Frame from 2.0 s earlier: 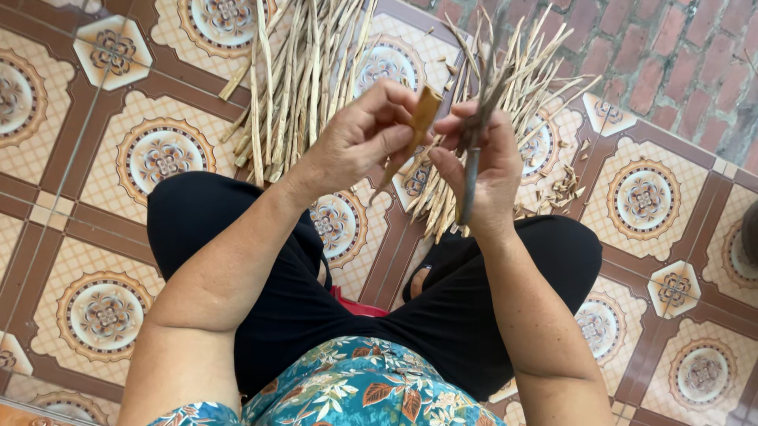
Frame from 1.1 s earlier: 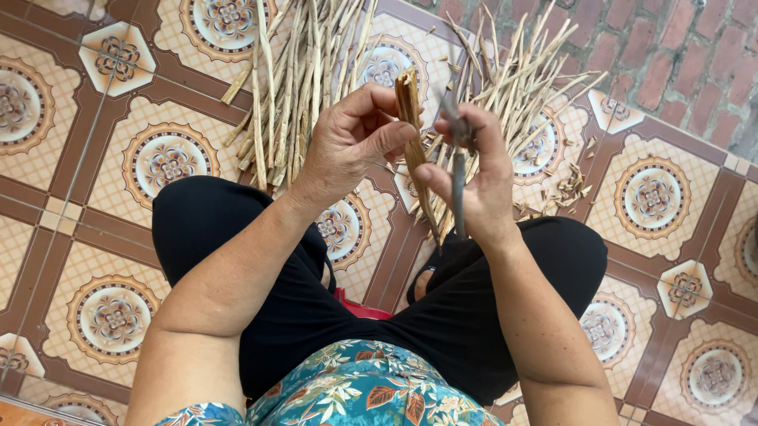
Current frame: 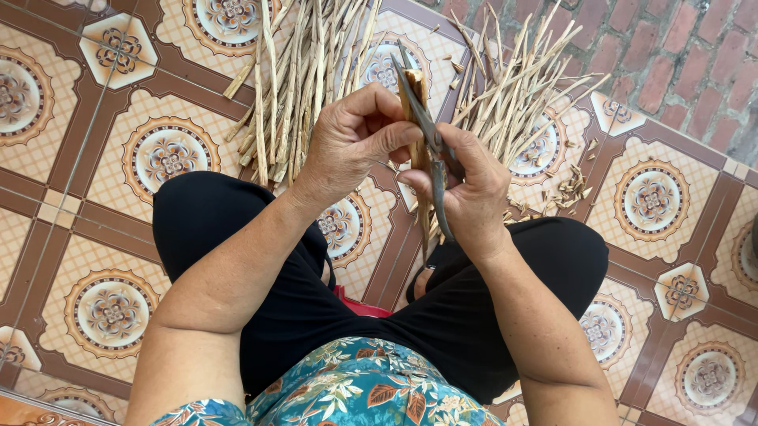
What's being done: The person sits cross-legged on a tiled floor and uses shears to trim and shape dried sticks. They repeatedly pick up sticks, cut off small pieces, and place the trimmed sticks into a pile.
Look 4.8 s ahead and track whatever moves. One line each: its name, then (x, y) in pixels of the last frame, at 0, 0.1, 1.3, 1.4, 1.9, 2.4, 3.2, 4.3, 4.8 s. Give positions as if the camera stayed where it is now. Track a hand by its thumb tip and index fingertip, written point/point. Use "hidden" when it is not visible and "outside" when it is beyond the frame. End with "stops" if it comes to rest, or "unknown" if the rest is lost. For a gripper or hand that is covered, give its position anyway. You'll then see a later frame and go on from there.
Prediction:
large metal shears: (435, 144) (433, 144) (679, 93) (666, 86) (632, 63) (631, 62) (496, 110) (438, 133) (436, 137)
dried tan stick: hidden hidden hidden hidden (352, 102) (363, 83) (407, 118) (415, 155) (416, 158)
left hand: (411, 133)/(406, 128) (409, 131)/(403, 126) (471, 190)/(480, 186) (449, 196)/(458, 193) (345, 158)/(339, 159) (361, 146)/(364, 142) (412, 120)/(404, 90) (403, 116)/(400, 109) (406, 107)/(404, 108)
right hand: (397, 177)/(430, 128) (398, 176)/(427, 127) (706, 107)/(675, 92) (696, 105)/(661, 92) (645, 81)/(607, 77) (638, 81)/(597, 79) (452, 143)/(467, 105) (400, 180)/(434, 114) (396, 181)/(429, 124)

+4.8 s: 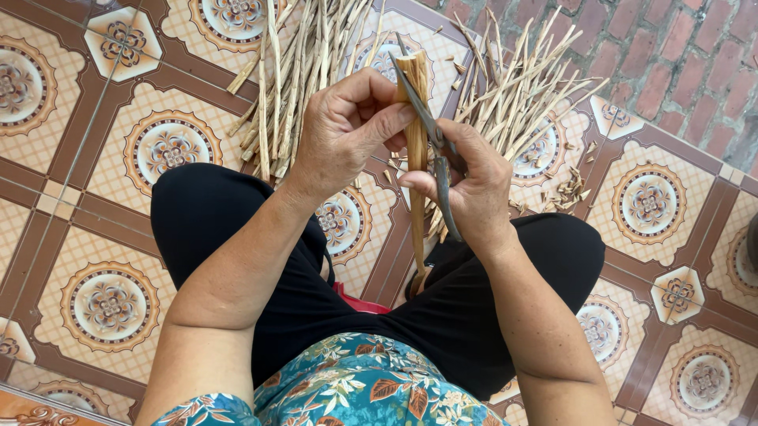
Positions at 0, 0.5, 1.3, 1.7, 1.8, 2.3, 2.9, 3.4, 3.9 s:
large metal shears: (437, 140) (438, 147) (582, 147) (569, 143) (565, 142) (551, 138) (609, 97) (510, 141) (480, 155)
dried tan stick: (417, 160) (416, 164) (444, 165) (453, 165) hidden hidden hidden hidden hidden
dried tan stick: hidden hidden hidden hidden hidden hidden (392, 93) (453, 120) (457, 141)
right hand: (397, 182)/(430, 127) (399, 175)/(423, 125) (594, 98)/(556, 102) (593, 114)/(559, 119) (587, 118)/(555, 123) (592, 111)/(564, 116) (627, 112)/(591, 108) (463, 174)/(489, 133) (433, 184)/(471, 128)

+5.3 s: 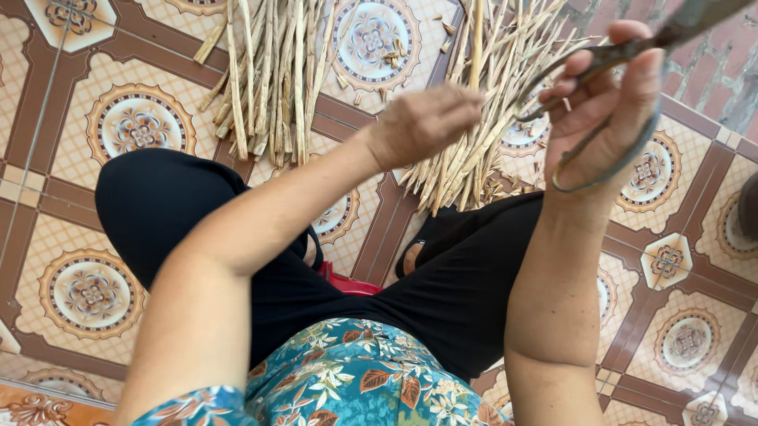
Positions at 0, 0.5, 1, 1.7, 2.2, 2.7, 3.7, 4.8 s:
large metal shears: (640, 50) (644, 39) (613, 47) (572, 62) (499, 105) (554, 111) (438, 119) (444, 128)
dried tan stick: hidden (310, 52) (310, 54) (403, 34) (434, 103) (468, 122) (414, 136) (426, 152)
left hand: (472, 121)/(468, 118) (324, 109)/(323, 108) (311, 126)/(302, 125) (393, 44)/(400, 9) (443, 130)/(430, 111) (453, 157)/(447, 133) (409, 109)/(394, 99) (420, 120)/(409, 121)
right hand: (649, 70)/(608, 54) (633, 60)/(607, 55) (592, 58)/(578, 46) (536, 81)/(535, 55) (439, 145)/(480, 84) (469, 127)/(511, 96) (393, 173)/(432, 98) (392, 184)/(430, 104)

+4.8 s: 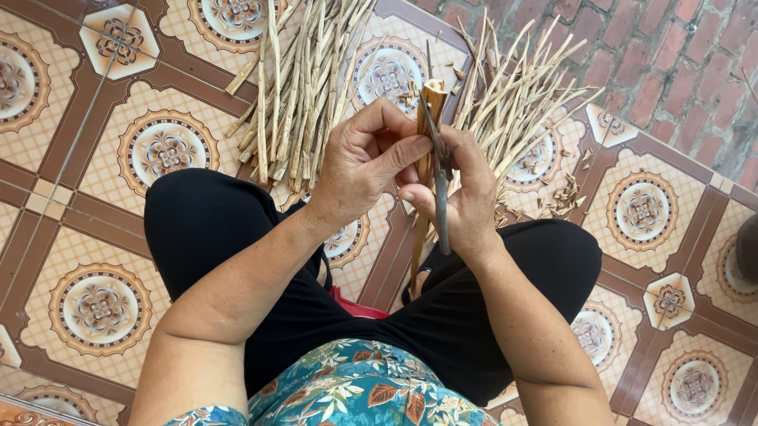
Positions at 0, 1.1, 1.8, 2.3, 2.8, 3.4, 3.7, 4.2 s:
large metal shears: (441, 151) (575, 98) (663, 80) (630, 61) (627, 70) (575, 84) (491, 109) (462, 138)
dried tan stick: (426, 172) (394, 54) hidden hidden hidden hidden hidden hidden
dried tan stick: hidden hidden hidden hidden (324, 105) (425, 75) (426, 106) (422, 120)
left hand: (421, 144)/(412, 145) (414, 67)/(412, 52) (419, 184)/(423, 181) (320, 156)/(312, 154) (330, 166)/(326, 166) (423, 98)/(432, 70) (428, 124)/(430, 95) (428, 136)/(415, 117)
right hand: (397, 198)/(429, 133) (584, 102)/(549, 96) (685, 98)/(640, 86) (640, 89)/(599, 81) (640, 86)/(595, 82) (559, 90)/(542, 78) (449, 141)/(469, 99) (420, 177)/(451, 113)

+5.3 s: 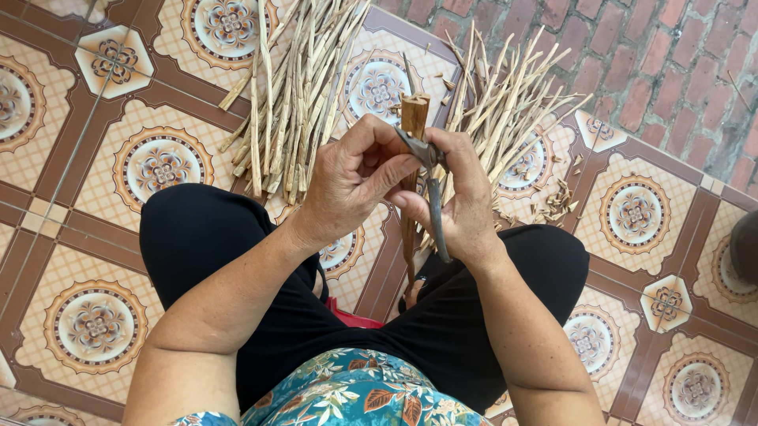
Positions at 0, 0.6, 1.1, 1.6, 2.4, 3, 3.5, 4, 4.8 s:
large metal shears: (429, 156) (428, 168) (429, 151) (664, 120) (615, 91) (598, 75) (582, 91) (466, 141) (452, 141)
dried tan stick: (410, 178) (409, 181) (395, 175) (505, 126) hidden hidden hidden hidden hidden
dried tan stick: hidden hidden hidden hidden hidden (327, 100) (414, 58) (415, 119) (419, 131)
left hand: (412, 163)/(403, 155) (413, 158)/(404, 154) (400, 138)/(395, 130) (484, 124)/(491, 112) (308, 148)/(304, 141) (337, 141)/(329, 135) (419, 69)/(423, 46) (418, 119)/(426, 99) (416, 120)/(414, 104)
right hand: (390, 201)/(426, 135) (394, 200)/(413, 150) (410, 178)/(418, 145) (682, 119)/(656, 103) (633, 96)/(603, 94) (619, 87)/(587, 88) (571, 100)/(551, 87) (424, 176)/(449, 124) (406, 177)/(446, 119)

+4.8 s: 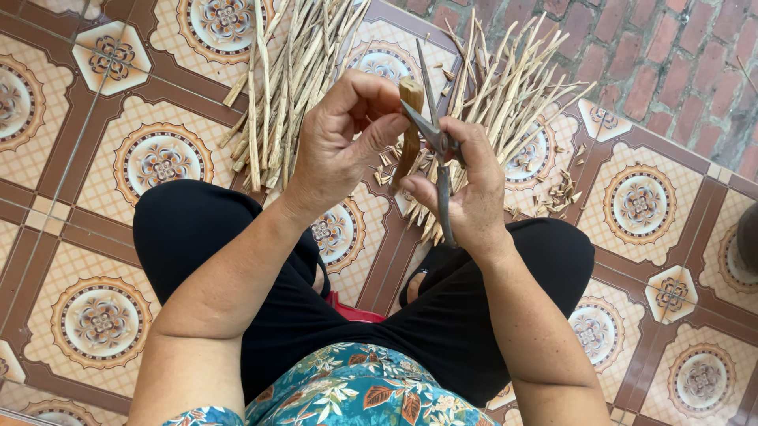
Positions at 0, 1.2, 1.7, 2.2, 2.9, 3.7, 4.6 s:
large metal shears: (442, 146) (429, 148) (430, 151) (509, 114) (665, 95) (609, 69) (475, 124)
dried tan stick: (410, 136) (412, 148) (410, 158) (342, 108) (458, 159) hidden hidden
dried tan stick: hidden hidden hidden hidden hidden (320, 91) (424, 120)
left hand: (403, 127)/(402, 111) (406, 137)/(404, 134) (407, 137)/(407, 131) (333, 55)/(329, 54) (439, 204)/(446, 202) (319, 137)/(312, 134) (428, 110)/(437, 87)
right hand: (398, 182)/(436, 124) (387, 192)/(430, 130) (392, 189)/(426, 138) (480, 125)/(482, 105) (681, 106)/(643, 96) (611, 85)/(583, 87) (437, 158)/(454, 115)

